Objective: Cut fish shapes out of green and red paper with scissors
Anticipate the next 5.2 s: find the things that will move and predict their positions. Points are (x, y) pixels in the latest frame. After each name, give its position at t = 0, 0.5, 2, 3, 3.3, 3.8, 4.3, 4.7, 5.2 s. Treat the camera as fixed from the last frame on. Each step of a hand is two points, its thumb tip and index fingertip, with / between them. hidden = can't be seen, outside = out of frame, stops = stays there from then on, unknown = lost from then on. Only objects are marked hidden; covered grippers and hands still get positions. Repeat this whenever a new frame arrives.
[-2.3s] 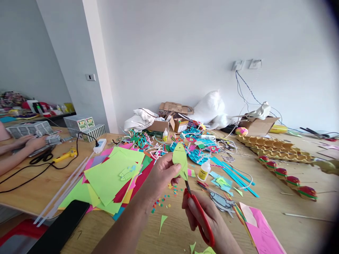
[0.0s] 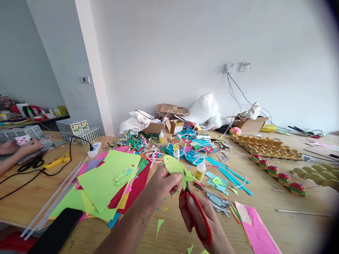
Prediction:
red-handled scissors: (195, 210) (195, 210) (197, 214) (198, 217) (198, 218) (198, 218) (198, 219) (198, 219) (203, 194)
green paper fish: (175, 167) (175, 167) (177, 173) (179, 176) (179, 176) (179, 177) (178, 179) (176, 178) (174, 172)
left hand: (182, 175)/(176, 185) (181, 173)/(176, 184) (181, 178)/(177, 185) (183, 182)/(177, 187) (183, 183)/(176, 188) (184, 185)/(176, 190) (183, 187)/(175, 191) (181, 185)/(172, 189) (180, 175)/(172, 183)
right hand: (185, 194)/(180, 211) (184, 193)/(179, 211) (184, 196)/(182, 214) (185, 199)/(183, 217) (185, 200)/(183, 218) (186, 200)/(186, 220) (184, 202)/(184, 223) (186, 202)/(184, 222) (184, 189)/(186, 190)

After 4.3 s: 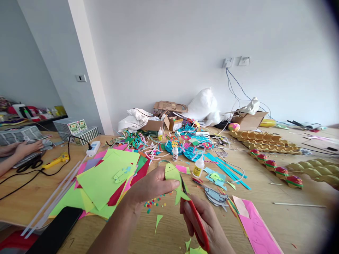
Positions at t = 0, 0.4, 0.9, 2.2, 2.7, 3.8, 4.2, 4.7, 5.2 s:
red-handled scissors: (194, 214) (194, 214) (199, 190) (203, 185) (191, 197) (193, 210) stops
green paper fish: (174, 176) (172, 175) (171, 168) (173, 168) (169, 166) (172, 167) stops
left hand: (179, 184)/(171, 187) (177, 181)/(169, 185) (177, 172)/(169, 179) (178, 175)/(174, 183) stops
right hand: (181, 198)/(181, 218) (183, 197)/(181, 217) (181, 186)/(183, 186) (184, 181)/(188, 177) (181, 184)/(182, 199) (179, 192)/(179, 210) (179, 191)/(178, 210) (181, 193)/(180, 211) (181, 194)/(179, 211)

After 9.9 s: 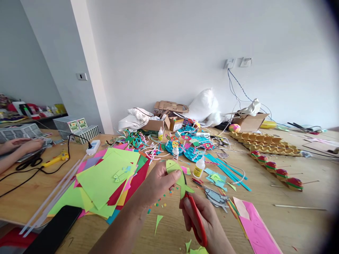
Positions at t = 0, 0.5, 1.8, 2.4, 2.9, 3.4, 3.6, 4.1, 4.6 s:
left hand: (180, 171)/(174, 179) (180, 171)/(175, 180) (180, 175)/(174, 182) (179, 175)/(176, 180) (180, 177)/(174, 182) (180, 177)/(174, 183) (179, 178)/(172, 183) (179, 178)/(172, 183) (178, 174)/(170, 180)
right hand: (182, 197)/(181, 213) (182, 197)/(181, 214) (183, 196)/(184, 215) (182, 196)/(185, 216) (183, 196)/(184, 215) (180, 198)/(184, 215) (180, 198)/(185, 215) (181, 199)/(186, 218) (184, 196)/(183, 215)

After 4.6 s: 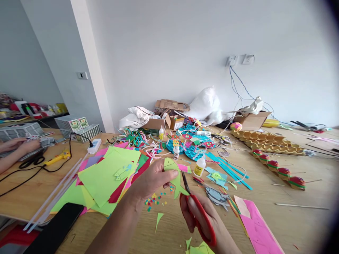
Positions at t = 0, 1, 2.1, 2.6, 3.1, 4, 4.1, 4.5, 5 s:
red-handled scissors: (196, 210) outside outside stops
green paper fish: (174, 172) (184, 169) (186, 190) (183, 190) (144, 165) (122, 177) stops
triangular green paper scrap: (159, 218) (159, 218) (159, 218) (159, 218) (159, 218) (159, 218) (159, 218) (160, 215) (164, 210)
left hand: (178, 172)/(171, 178) (188, 168)/(186, 173) (186, 181)/(182, 192) (183, 179)/(179, 188) (147, 159)/(145, 159) (146, 193)/(149, 194) (155, 210)/(159, 210) (155, 215)/(161, 215) (161, 213)/(165, 215)
right hand: (184, 194)/(184, 213) outside (185, 199)/(190, 207) (186, 201)/(187, 208) (181, 208)/(182, 218) (197, 200)/(196, 205) (197, 207)/(196, 213) (200, 214)/(197, 215) (194, 212)/(192, 215)

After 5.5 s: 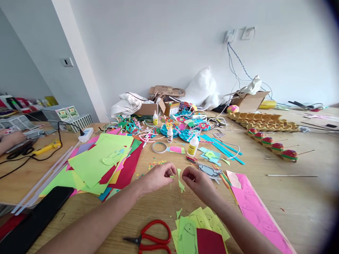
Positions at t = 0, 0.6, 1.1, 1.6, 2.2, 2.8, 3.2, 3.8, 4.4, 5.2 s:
triangular green paper scrap: (172, 177) (167, 174) (169, 173) (169, 174) (168, 176) (163, 172) (164, 173) (163, 172) (165, 175) (164, 172)
long thin green paper scrap: (179, 176) (177, 176) (177, 177) (176, 178) (167, 178) (159, 172) stops
small green paper scrap: (182, 188) (182, 188) (182, 188) (182, 188) (182, 188) (177, 182) (177, 181) (177, 181) (167, 170) (164, 169)
left hand: (171, 181)/(175, 176) (171, 179)/(173, 174) (170, 175)/(172, 172) (170, 174)/(172, 172) (171, 170)/(174, 171) (171, 169)/(168, 164) (170, 170)/(166, 167) (169, 169)/(165, 165) (167, 168)/(166, 165) (165, 165)/(165, 162)
right hand: (186, 177)/(183, 180) (178, 169)/(177, 165) unknown

